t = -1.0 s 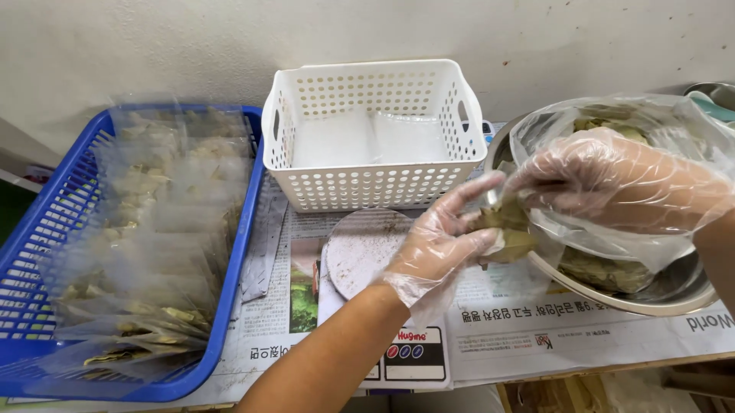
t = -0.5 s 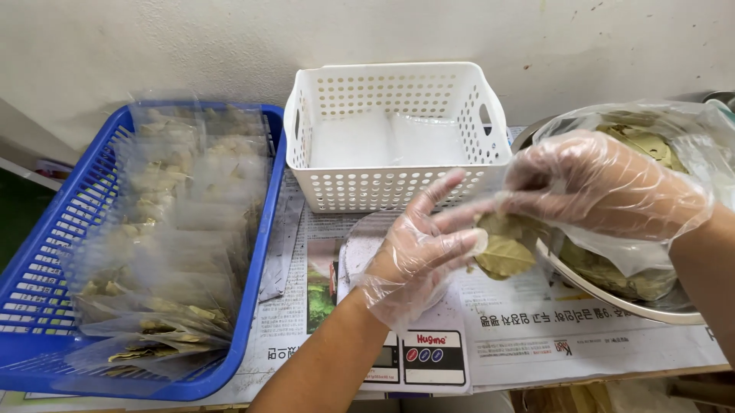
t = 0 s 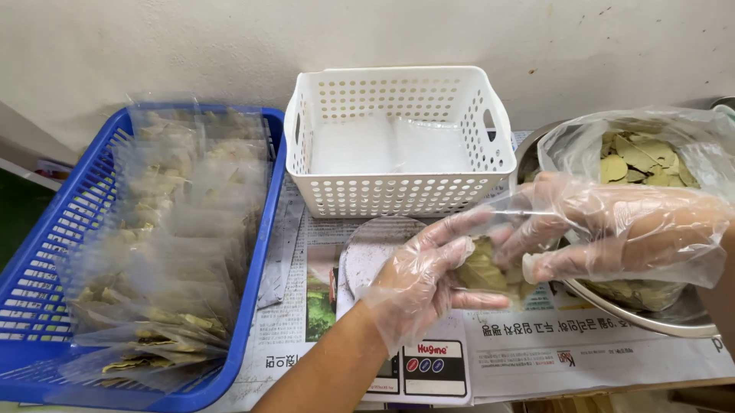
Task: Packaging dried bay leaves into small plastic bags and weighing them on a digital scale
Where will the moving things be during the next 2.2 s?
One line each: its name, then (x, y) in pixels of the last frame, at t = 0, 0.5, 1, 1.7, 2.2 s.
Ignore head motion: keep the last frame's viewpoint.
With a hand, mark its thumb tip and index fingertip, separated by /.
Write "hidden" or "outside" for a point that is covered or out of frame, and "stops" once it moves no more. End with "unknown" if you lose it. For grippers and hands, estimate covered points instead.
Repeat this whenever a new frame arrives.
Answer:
small clear plastic bag of bay leaves: (494, 262) (500, 252) (527, 257) (544, 220) (569, 215)
left hand: (472, 245)/(492, 215) (487, 268)/(487, 229) (513, 250)/(517, 219) (528, 208)/(533, 191) (551, 201)/(548, 193)
right hand: (529, 271)/(498, 216) (541, 234)/(521, 243) (596, 215)/(563, 223) (598, 190)/(592, 176) (661, 148)/(660, 140)

